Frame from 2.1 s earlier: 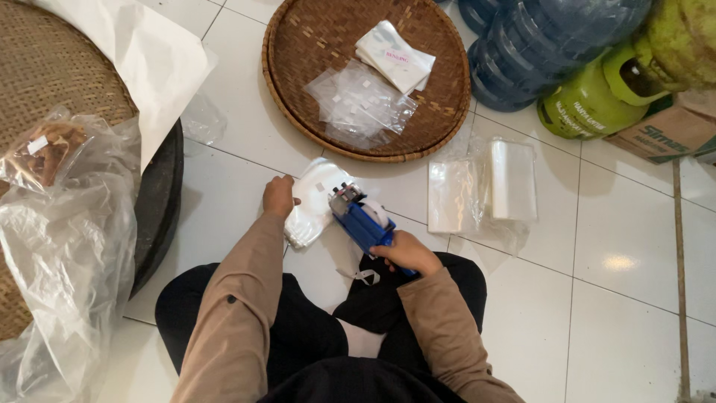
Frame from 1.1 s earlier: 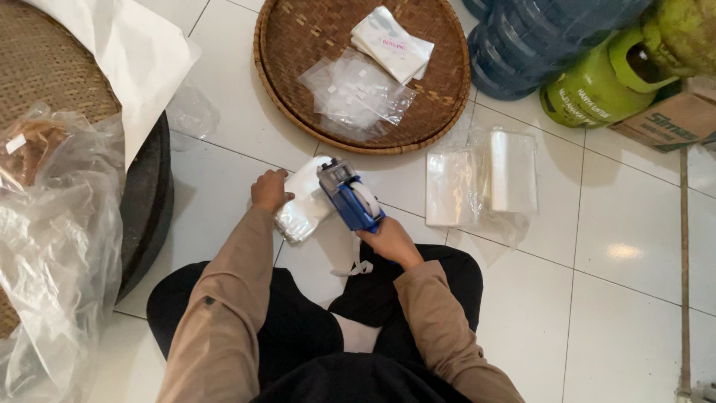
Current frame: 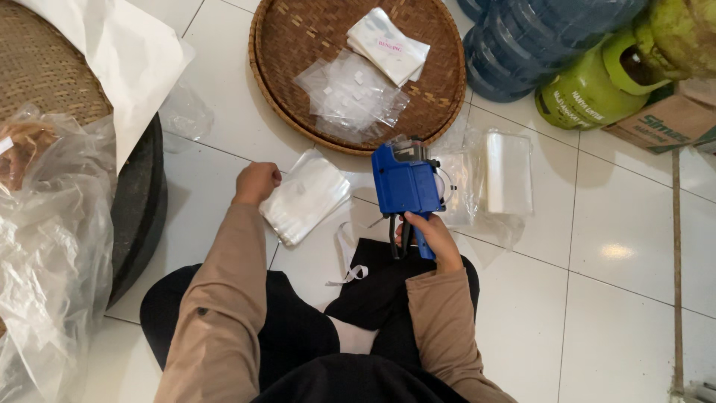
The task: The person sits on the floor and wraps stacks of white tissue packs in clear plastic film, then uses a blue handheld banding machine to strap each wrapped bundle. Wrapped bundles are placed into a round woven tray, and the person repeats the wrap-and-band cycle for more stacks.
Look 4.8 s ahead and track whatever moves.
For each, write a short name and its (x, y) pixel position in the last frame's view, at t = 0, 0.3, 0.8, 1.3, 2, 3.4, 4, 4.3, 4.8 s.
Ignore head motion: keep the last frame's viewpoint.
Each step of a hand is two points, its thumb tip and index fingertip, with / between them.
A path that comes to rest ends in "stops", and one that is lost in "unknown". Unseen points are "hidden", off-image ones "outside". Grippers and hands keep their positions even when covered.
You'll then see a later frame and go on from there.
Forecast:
blue handheld label gun: (406, 188) (414, 185) (390, 193) (333, 200) (393, 190) (374, 215) (401, 191) (382, 190) (341, 199)
clear plastic bag: (304, 193) (317, 110) (346, 96) hidden hidden hidden hidden hidden hidden
clear plastic bag: hidden hidden hidden hidden hidden (309, 195) (332, 111) (353, 104) hidden
left hand: (275, 180)/(277, 176) (289, 128)/(285, 137) (309, 161)/(291, 130) (297, 204)/(294, 176) (285, 171)/(292, 169) (288, 185)/(280, 181) (293, 131)/(287, 138) (313, 169)/(292, 139) (299, 198)/(290, 178)
right hand: (408, 213)/(402, 219) (413, 210)/(405, 215) (388, 220)/(389, 224) (345, 234)/(354, 226) (396, 219)/(393, 222) (383, 242)/(391, 247) (408, 219)/(403, 218) (382, 220)/(385, 225) (348, 232)/(362, 227)

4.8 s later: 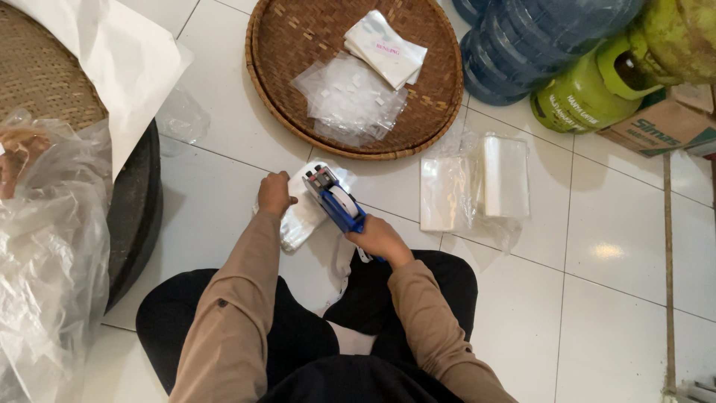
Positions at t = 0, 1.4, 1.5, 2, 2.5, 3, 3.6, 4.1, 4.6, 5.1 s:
blue handheld label gun: (338, 201) (338, 204) (331, 204) (368, 214) (400, 182) (345, 198) (362, 218) (392, 191) (370, 196) (331, 204)
clear plastic bag: hidden (305, 204) (305, 204) (305, 204) (324, 114) (348, 106) hidden hidden hidden hidden
clear plastic bag: hidden hidden hidden hidden (305, 203) (305, 203) (305, 203) (313, 163) (345, 114) hidden
left hand: (295, 201)/(286, 180) (295, 205)/(286, 182) (294, 204)/(285, 181) (288, 195)/(277, 187) (287, 125)/(276, 114) (289, 211)/(281, 181) (286, 201)/(276, 187) (281, 149)/(285, 155) (299, 196)/(281, 166) (292, 207)/(282, 182)
right hand: (346, 235)/(359, 229) (349, 237)/(359, 235) (341, 238)/(354, 230) (380, 240)/(384, 243) (399, 209)/(396, 213) (351, 232)/(360, 237) (373, 247)/(383, 250) (396, 220)/(394, 224) (376, 225)/(377, 228) (344, 238)/(360, 227)

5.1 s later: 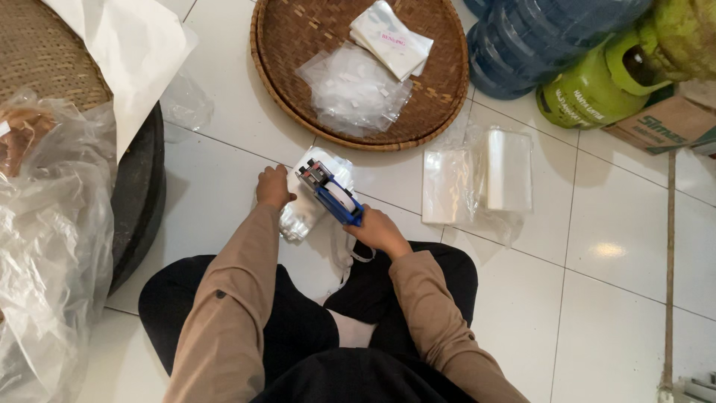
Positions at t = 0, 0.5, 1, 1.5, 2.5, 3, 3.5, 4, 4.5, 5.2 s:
blue handheld label gun: (333, 195) (382, 190) (397, 177) (376, 181) (368, 202) (419, 167) (359, 187) (346, 202) (402, 175) (367, 185)
clear plastic bag: (310, 196) (307, 192) (333, 127) (353, 95) hidden hidden hidden hidden hidden hidden
clear plastic bag: hidden hidden (312, 194) (312, 194) (312, 194) (325, 110) (351, 94) hidden hidden hidden
clear plastic bag: hidden hidden hidden hidden hidden (308, 195) (308, 195) (308, 195) (305, 167) (330, 41)
left hand: (294, 198)/(284, 173) (282, 184)/(283, 185) (296, 108)/(273, 84) (318, 163)/(317, 138) (284, 181)/(282, 173) (290, 115)/(288, 123) (294, 194)/(286, 169) (292, 195)/(283, 175) (284, 145)/(282, 147) (298, 181)/(286, 151)
right hand: (346, 229)/(361, 219) (390, 221)/(391, 225) (399, 206)/(395, 207) (380, 212)/(378, 213) (381, 234)/(390, 232) (410, 197)/(405, 197) (366, 221)/(375, 223) (357, 234)/(367, 224) (403, 204)/(400, 209) (369, 215)/(375, 219)

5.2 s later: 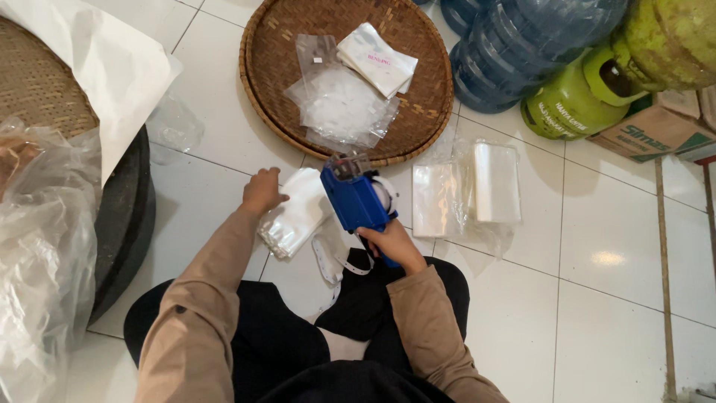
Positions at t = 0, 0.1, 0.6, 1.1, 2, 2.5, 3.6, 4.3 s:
blue handheld label gun: (358, 200) (339, 203) (343, 227) (396, 192) (324, 207) (366, 212) (323, 206) (376, 204)
clear plastic bag: (296, 212) (296, 212) (296, 212) (303, 116) (326, 110) hidden hidden hidden
left hand: (290, 198)/(278, 170) (285, 211)/(271, 187) (281, 207)/(269, 196) (274, 136)/(272, 145) (281, 204)/(275, 190) (271, 190)/(273, 191) (286, 209)/(273, 190) (271, 187)/(273, 190)
right hand: (360, 230)/(367, 234) (347, 237)/(357, 237) (359, 256)/(371, 253) (400, 218)/(396, 224) (335, 241)/(346, 229) (375, 240)/(383, 244) (335, 240)/(347, 230) (384, 233)/(385, 235)

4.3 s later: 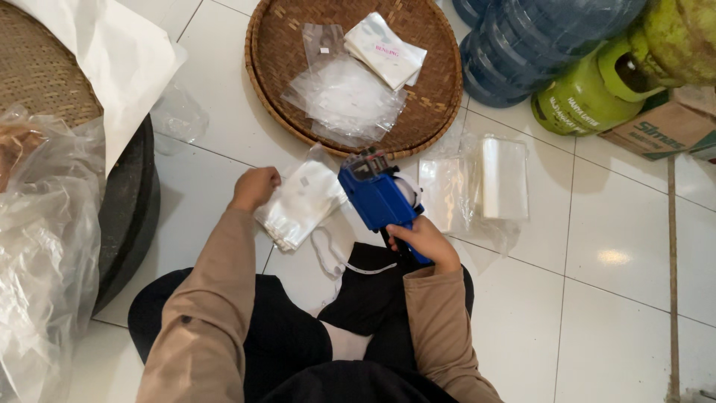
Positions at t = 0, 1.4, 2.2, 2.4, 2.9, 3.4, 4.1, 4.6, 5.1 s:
blue handheld label gun: (380, 198) (399, 183) (346, 200) (343, 202) (326, 203) (373, 204) (355, 199) (325, 207) (382, 190)
clear plastic bag: hidden (301, 190) (299, 207) (299, 207) (299, 207) (299, 202) (339, 107) hidden hidden
left hand: (276, 179)/(278, 182) (287, 157)/(269, 140) (286, 205)/(272, 186) (281, 195)/(270, 187) (288, 201)/(277, 185) (278, 184)/(278, 184) (290, 187)/(280, 164) (288, 201)/(279, 184) (274, 175)/(274, 176)
right hand: (388, 227)/(389, 230) (398, 210)/(395, 212) (350, 231)/(356, 236) (348, 235)/(358, 240) (336, 236)/(353, 227) (381, 231)/(386, 236) (361, 230)/(369, 233) (335, 241)/(350, 232) (384, 218)/(385, 223)

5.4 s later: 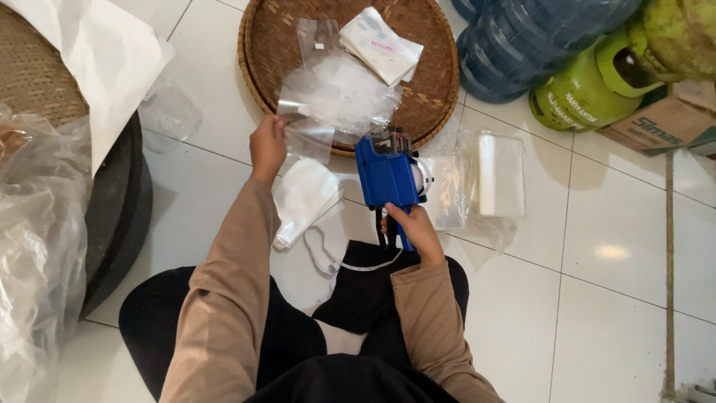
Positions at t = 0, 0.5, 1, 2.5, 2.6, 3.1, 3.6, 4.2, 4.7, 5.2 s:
blue handheld label gun: (389, 179) (337, 196) (339, 216) (322, 205) (333, 216) (392, 184) (394, 179) (331, 193) (344, 217) (411, 173)
clear plastic bag: (308, 121) (335, 100) hidden hidden hidden hidden hidden hidden hidden hidden
clear plastic bag: hidden hidden hidden (299, 203) (299, 203) (299, 195) (323, 106) (337, 98) hidden hidden
clear plastic bag: hidden hidden hidden hidden hidden hidden (301, 203) (301, 203) (301, 203) (316, 119)
left hand: (281, 119)/(281, 118) (279, 201)/(265, 183) (279, 196)/(269, 185) (285, 193)/(272, 182) (284, 193)/(272, 182) (272, 168)/(276, 166) (295, 106)/(285, 100) (284, 194)/(271, 183) (278, 187)/(273, 179) (287, 109)/(289, 112)
right hand: (388, 206)/(386, 212) (342, 230)/(354, 232) (350, 247)/(361, 241) (330, 239)/(347, 231) (343, 248)/(358, 243) (395, 210)/(393, 217) (395, 205)/(393, 211) (331, 227)/(345, 225) (353, 245)/(365, 244) (406, 193)/(397, 201)

